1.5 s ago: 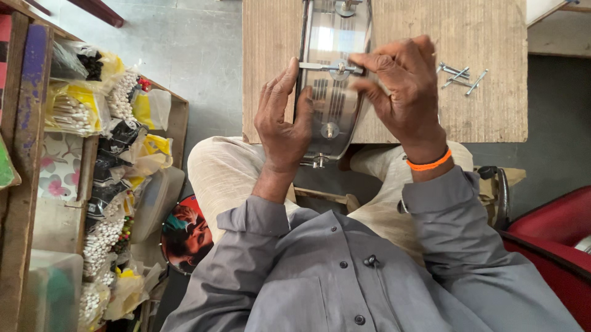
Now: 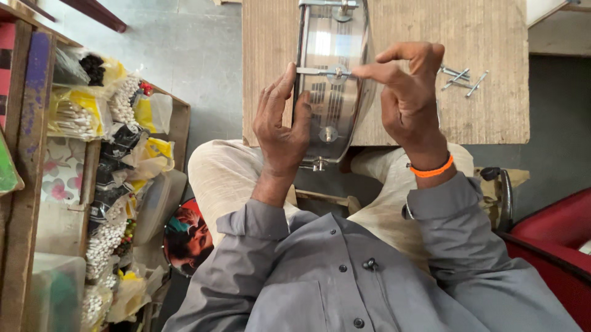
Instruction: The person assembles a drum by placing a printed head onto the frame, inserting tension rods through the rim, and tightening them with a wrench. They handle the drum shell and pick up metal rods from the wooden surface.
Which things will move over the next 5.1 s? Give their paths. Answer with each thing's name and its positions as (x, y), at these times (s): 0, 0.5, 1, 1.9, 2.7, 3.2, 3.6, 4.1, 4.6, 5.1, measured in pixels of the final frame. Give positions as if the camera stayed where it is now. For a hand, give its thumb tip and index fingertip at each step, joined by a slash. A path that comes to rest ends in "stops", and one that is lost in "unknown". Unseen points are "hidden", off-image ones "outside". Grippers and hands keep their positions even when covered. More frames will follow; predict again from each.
steel drum shell: (331, 79) (330, 79) (330, 78) (331, 78) (330, 77) (331, 77) (331, 76) (332, 75) (330, 69) (356, 62)
metal tension rod with hook: (331, 73) (330, 74) (329, 73) (329, 73) (329, 71) (329, 71) (327, 70) (329, 70) (323, 65) (348, 35)
left hand: (304, 95)/(291, 66) (305, 95)/(291, 66) (304, 96)/(291, 66) (303, 97)/(290, 65) (303, 95)/(289, 65) (304, 96)/(291, 65) (304, 95)/(292, 64) (307, 93)/(294, 61) (304, 120)/(289, 97) (327, 91)/(315, 71)
right hand: (397, 85)/(358, 67) (396, 82)/(358, 66) (395, 81)/(356, 64) (341, 80)/(356, 65) (341, 77)/(350, 66) (340, 79)/(350, 65) (341, 77)/(353, 67) (346, 74)/(357, 66) (479, 72)/(479, 60) (450, 111)/(463, 105)

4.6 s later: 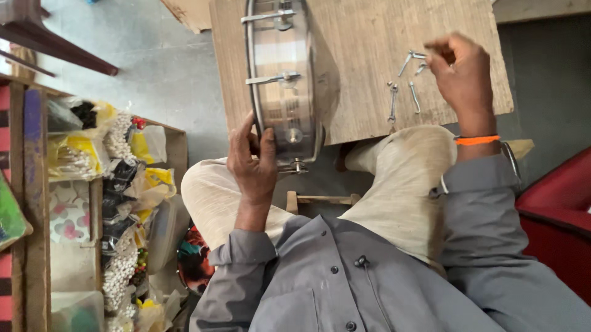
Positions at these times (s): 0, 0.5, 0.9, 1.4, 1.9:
steel drum shell: (284, 81) (306, 71) (310, 58) (304, 58) (302, 63)
metal tension rod with hook: (277, 78) (293, 49) (294, 8) (281, 13) (292, 32)
left hand: (271, 131)/(252, 112) (285, 101)/(270, 86) (285, 66)/(274, 52) (278, 70)/(266, 59) (284, 90)/(269, 76)
right hand: (427, 57)/(424, 47) (421, 98)/(433, 90) (419, 80)/(418, 73) (411, 68)/(415, 63) (427, 60)/(425, 61)

